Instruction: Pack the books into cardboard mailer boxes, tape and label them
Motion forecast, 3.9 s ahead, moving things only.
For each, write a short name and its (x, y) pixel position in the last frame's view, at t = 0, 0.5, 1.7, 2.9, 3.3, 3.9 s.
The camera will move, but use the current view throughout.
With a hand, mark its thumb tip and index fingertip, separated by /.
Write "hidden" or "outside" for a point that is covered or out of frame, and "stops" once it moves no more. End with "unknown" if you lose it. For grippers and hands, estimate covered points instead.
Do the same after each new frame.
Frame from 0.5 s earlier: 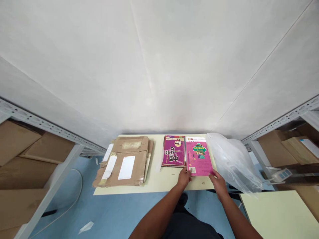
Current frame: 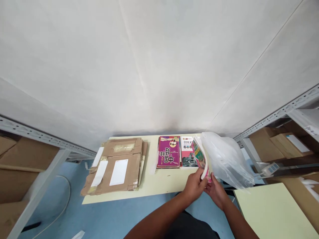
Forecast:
pink children's book: (201, 158) (287, 215) outside outside outside outside
left hand: (208, 177)/(207, 176) outside outside outside outside outside
right hand: (211, 172)/(201, 173) outside/(265, 227) outside outside outside outside

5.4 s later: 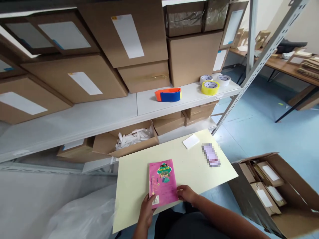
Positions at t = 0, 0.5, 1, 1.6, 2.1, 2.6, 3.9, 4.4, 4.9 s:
pink children's book: (162, 183) (172, 173) (151, 177) (124, 173) (126, 172) (127, 174) stops
orange and blue tape dispenser: (168, 95) (168, 95) (168, 95) (168, 95) (167, 97) (174, 113) (192, 161) stops
left hand: (156, 193)/(154, 191) (177, 186)/(177, 178) (150, 203)/(150, 188) (122, 194)/(126, 183) (131, 194)/(133, 181) (156, 205)/(152, 190) outside unknown

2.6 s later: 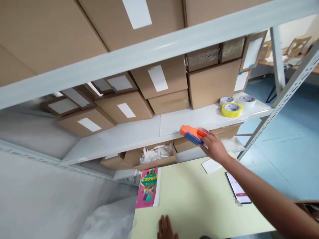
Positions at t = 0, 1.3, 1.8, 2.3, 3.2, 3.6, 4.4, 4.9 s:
orange and blue tape dispenser: (193, 135) (213, 190) stops
white foam wrapping sheet: hidden hidden hidden hidden (188, 227) (188, 230) (174, 233) (176, 224)
left hand: (172, 234)/(169, 214) outside unknown

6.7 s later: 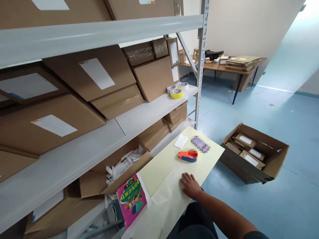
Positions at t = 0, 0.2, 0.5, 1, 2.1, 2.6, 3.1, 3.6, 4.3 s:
pink children's book: (133, 199) (133, 199) (133, 198) (125, 207) hidden (181, 184) (182, 183) (169, 195) (167, 205)
white foam wrapping sheet: (167, 202) (164, 212) (170, 213) (170, 213) (170, 213) (171, 212) (175, 210) (172, 200) (174, 201)
right hand: (184, 190)/(178, 179) (186, 191)/(181, 180) (175, 200)/(168, 193) (170, 215)/(163, 205) (198, 178)/(191, 175) (189, 172)/(190, 172) (188, 173)/(190, 173) (171, 199)/(168, 194) (169, 195)/(174, 196)

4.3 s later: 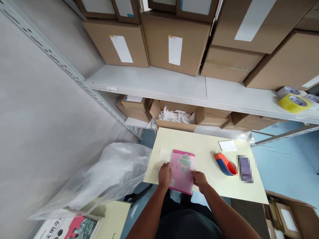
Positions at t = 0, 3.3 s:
right hand: (190, 169)/(192, 173) outside

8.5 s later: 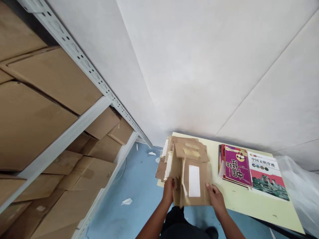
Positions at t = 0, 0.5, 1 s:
brown cardboard mailer box with white labels: (191, 176) (192, 175) (200, 172)
left hand: (179, 177)/(178, 174) (170, 180)/(172, 173) (179, 184)/(181, 180)
right hand: (206, 183)/(207, 188) (205, 179)/(208, 181) (212, 180)/(208, 179)

